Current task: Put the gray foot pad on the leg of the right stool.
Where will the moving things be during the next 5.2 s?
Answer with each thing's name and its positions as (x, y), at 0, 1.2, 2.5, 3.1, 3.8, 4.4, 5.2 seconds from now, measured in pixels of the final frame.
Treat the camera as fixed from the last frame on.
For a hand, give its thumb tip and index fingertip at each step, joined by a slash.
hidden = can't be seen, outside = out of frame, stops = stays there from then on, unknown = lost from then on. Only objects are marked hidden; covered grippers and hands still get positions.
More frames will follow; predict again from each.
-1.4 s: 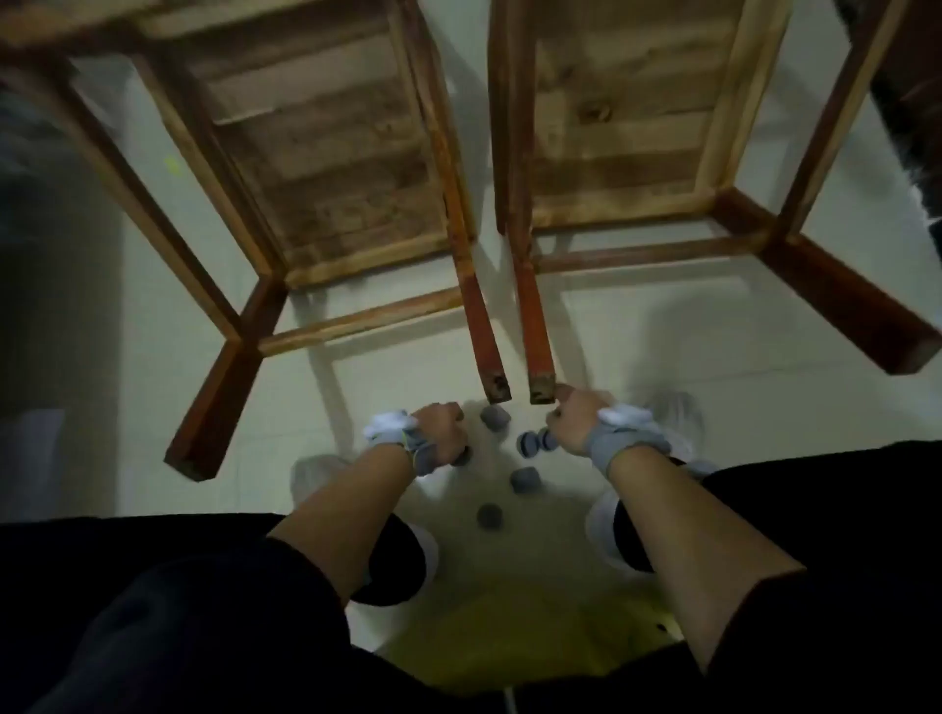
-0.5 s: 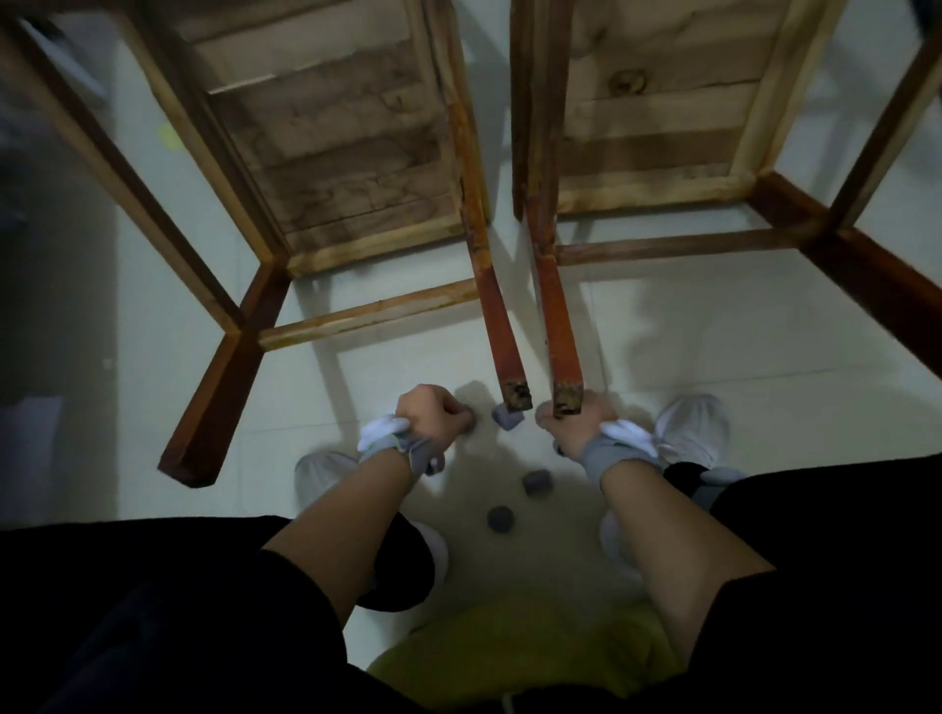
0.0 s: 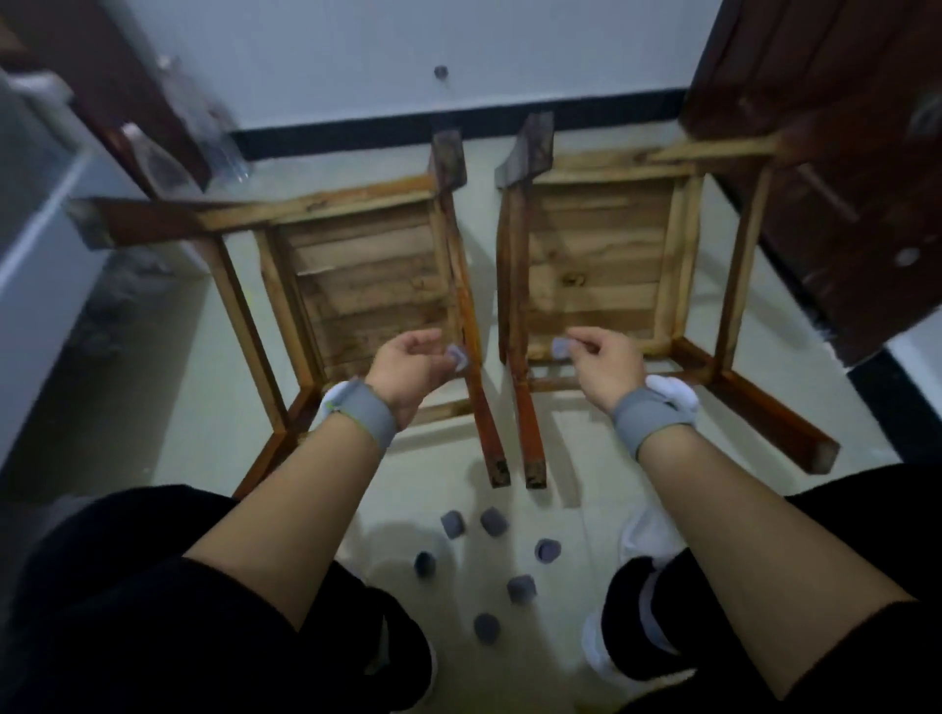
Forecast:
gray foot pad: (561, 347) (549, 166) (535, 137) (541, 146) (552, 156) (561, 146) (573, 148)
gray foot pad: (458, 356) hidden (489, 210) (500, 215) (501, 210) (507, 212) (516, 206)
left hand: (454, 365)/(445, 341) (474, 137)/(433, 115) (504, 155)/(524, 163) (517, 165)/(538, 171) (529, 162)/(540, 177) (531, 163)/(547, 175) (548, 151)/(571, 165)
right hand: (573, 342)/(567, 332) (570, 152)/(562, 136) (557, 138)/(574, 79) (570, 133)/(590, 70) (562, 135)/(550, 112) (581, 127)/(566, 100) (586, 122)/(594, 75)

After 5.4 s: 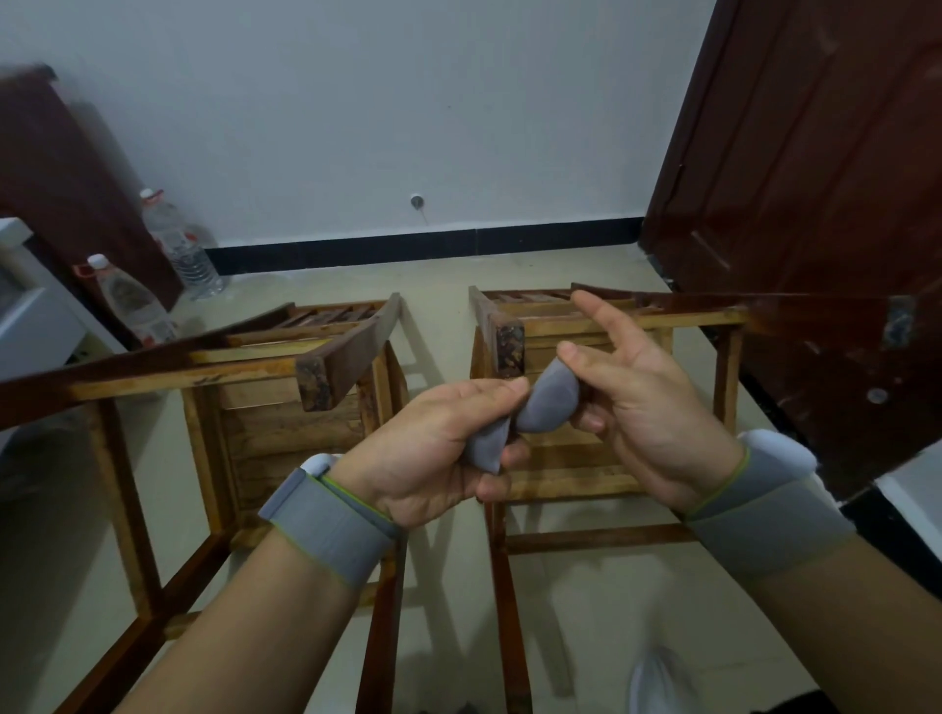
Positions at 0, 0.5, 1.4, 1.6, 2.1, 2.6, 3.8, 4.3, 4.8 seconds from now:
gray foot pad: (549, 397) (519, 351) (512, 336) (509, 341) stops
gray foot pad: (489, 445) (469, 389) hidden hidden hidden hidden (474, 401) (455, 407) (465, 415)
left hand: (528, 385)/(543, 406) (481, 325)/(506, 339) (478, 304)/(495, 322) (477, 312)/(494, 326) (481, 329)/(492, 338) (458, 324)/(467, 349) (488, 354)/(500, 355) (487, 359)/(487, 362) (478, 365)/(485, 360)
right hand: (563, 344)/(570, 288) (542, 318)/(551, 272) (540, 308)/(564, 282) (539, 314)/(559, 296) (537, 325)/(545, 324) (536, 327)/(543, 322) (538, 317)/(555, 299) (537, 317)/(551, 299) (536, 328)/(549, 309)

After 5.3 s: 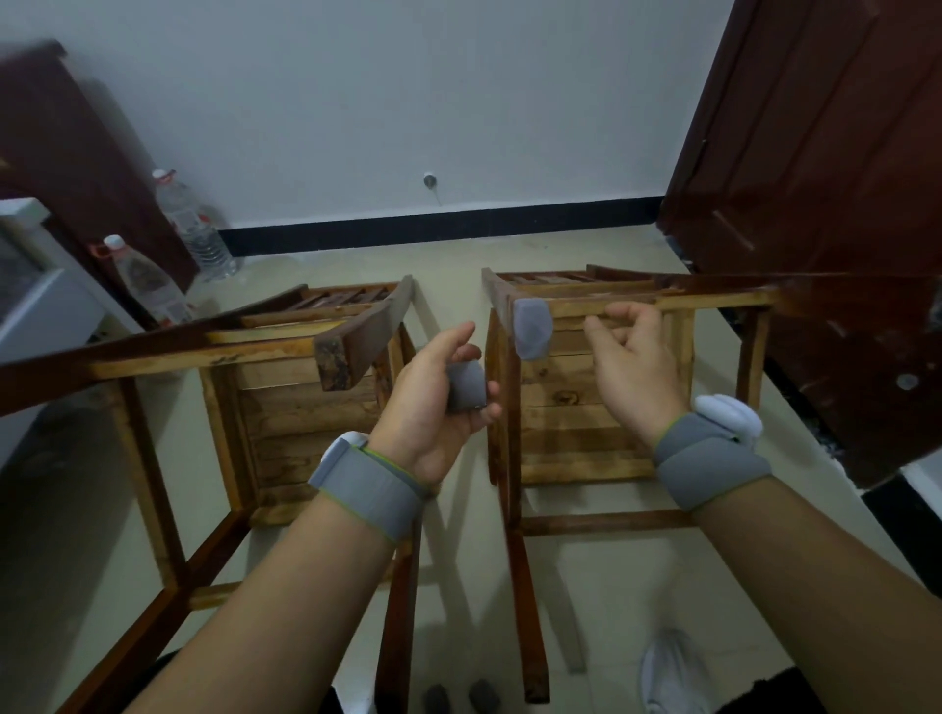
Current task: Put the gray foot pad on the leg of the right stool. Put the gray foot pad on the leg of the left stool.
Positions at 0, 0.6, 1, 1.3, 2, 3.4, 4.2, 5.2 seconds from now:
gray foot pad: (467, 386) (396, 421) (353, 413) (360, 395) (447, 338) (391, 415) (405, 419) (405, 423)
left hand: (475, 328)/(482, 354) (390, 401)/(409, 392) (319, 411)/(331, 379) (324, 389)/(328, 369) (359, 404)/(358, 334) (372, 412)/(388, 409) (369, 405)/(385, 407) (366, 400)/(368, 365)
right hand: (596, 310)/(605, 302) (556, 336)/(532, 354) (423, 386)/(398, 360) (382, 392)/(375, 340) (464, 337)/(474, 280) (407, 389)/(445, 281) (419, 389)/(430, 313) (405, 393)/(394, 362)

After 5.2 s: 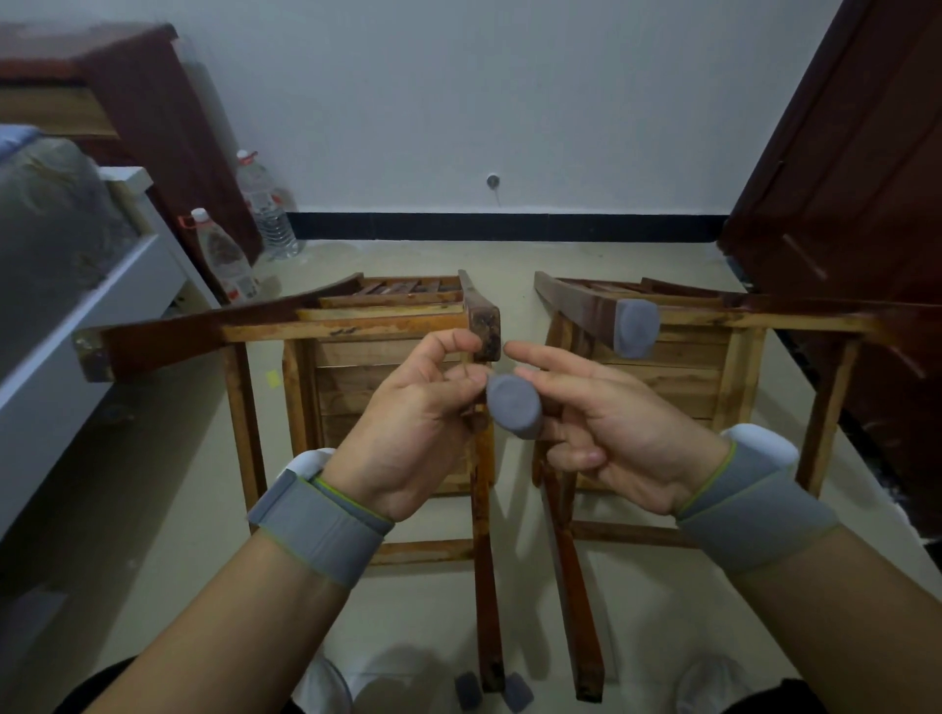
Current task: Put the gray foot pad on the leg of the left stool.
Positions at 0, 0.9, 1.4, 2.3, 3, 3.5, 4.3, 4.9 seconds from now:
gray foot pad: (514, 403) (513, 399) (514, 397) (502, 367) (484, 320) (485, 323) (481, 347) (486, 337)
left hand: (481, 377)/(486, 344) (487, 389)/(491, 364) (488, 390)/(480, 340) (482, 349)/(478, 310) (456, 311)/(445, 272) (458, 312)/(450, 283) (457, 337)/(465, 318) (463, 332)/(470, 287)
right hand: (519, 375)/(501, 346) (523, 353)/(526, 304) (531, 349)/(531, 299) (509, 323)/(508, 281) (506, 284)/(527, 261) (510, 285)/(533, 280) (514, 310)/(528, 314) (515, 310)/(532, 314)

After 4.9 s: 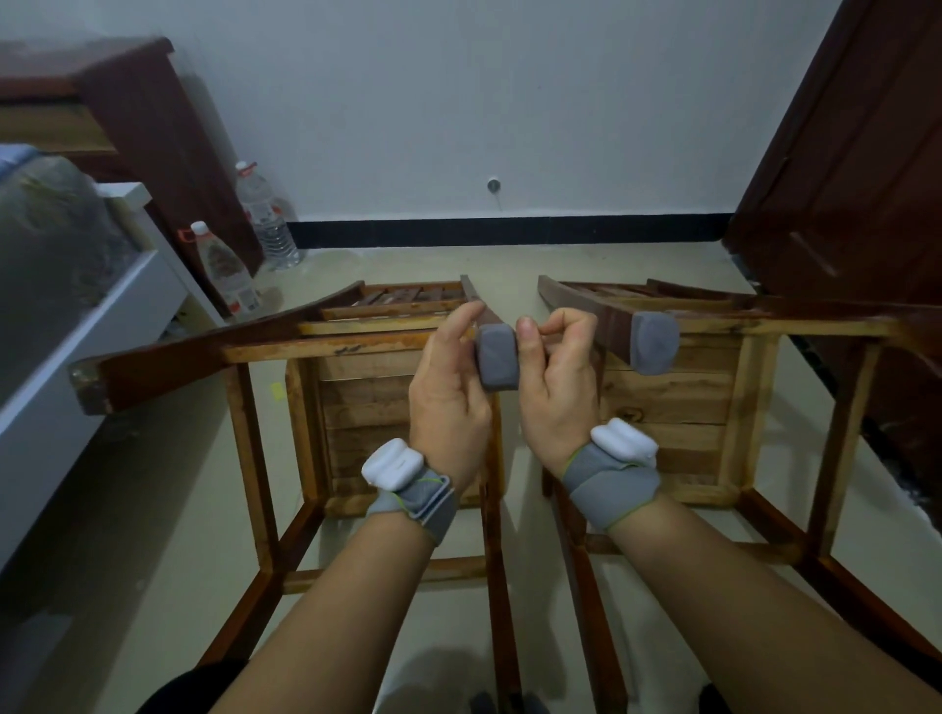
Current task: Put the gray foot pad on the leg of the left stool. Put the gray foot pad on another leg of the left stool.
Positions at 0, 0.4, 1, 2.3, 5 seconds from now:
left hand: (473, 351)/(479, 304) (463, 325)/(461, 301) (417, 316)/(425, 297) (505, 418)/(501, 373) (495, 687)/(477, 678)
right hand: (526, 326)/(544, 330) (521, 315)/(536, 315) (542, 291)/(546, 290) (550, 406)/(542, 391) (593, 690)/(599, 697)

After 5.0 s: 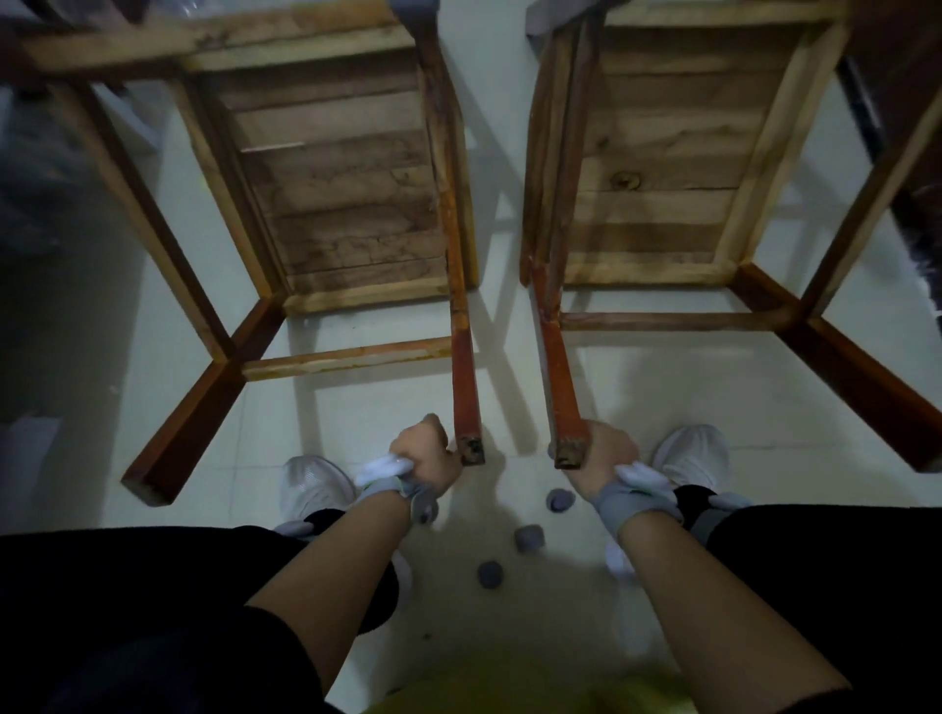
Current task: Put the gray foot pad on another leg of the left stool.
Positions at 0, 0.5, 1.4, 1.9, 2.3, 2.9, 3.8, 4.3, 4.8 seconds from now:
gray foot pad: hidden (635, 386) (480, 519) (485, 523) (505, 543) (510, 533) (510, 536) (505, 552) (522, 542)
gray foot pad: hidden (417, 442) (411, 468) (431, 481) (449, 494) (442, 493) (455, 528) (452, 542) (459, 541)
left hand: (461, 448)/(445, 442) (422, 419)/(416, 398) (460, 461)/(468, 465) (463, 478)/(465, 500) (480, 496)/(480, 509) (483, 493)/(486, 516) (477, 491)/(500, 495) (481, 505)/(503, 524) (484, 509)/(481, 527)
right hand: (556, 445)/(561, 451) (637, 373)/(660, 332) (530, 456)/(542, 399) (498, 472)/(492, 446) (493, 487)/(481, 477) (510, 467)/(513, 415) (516, 458)/(547, 382) (502, 466)/(539, 380) (525, 455)/(530, 404)

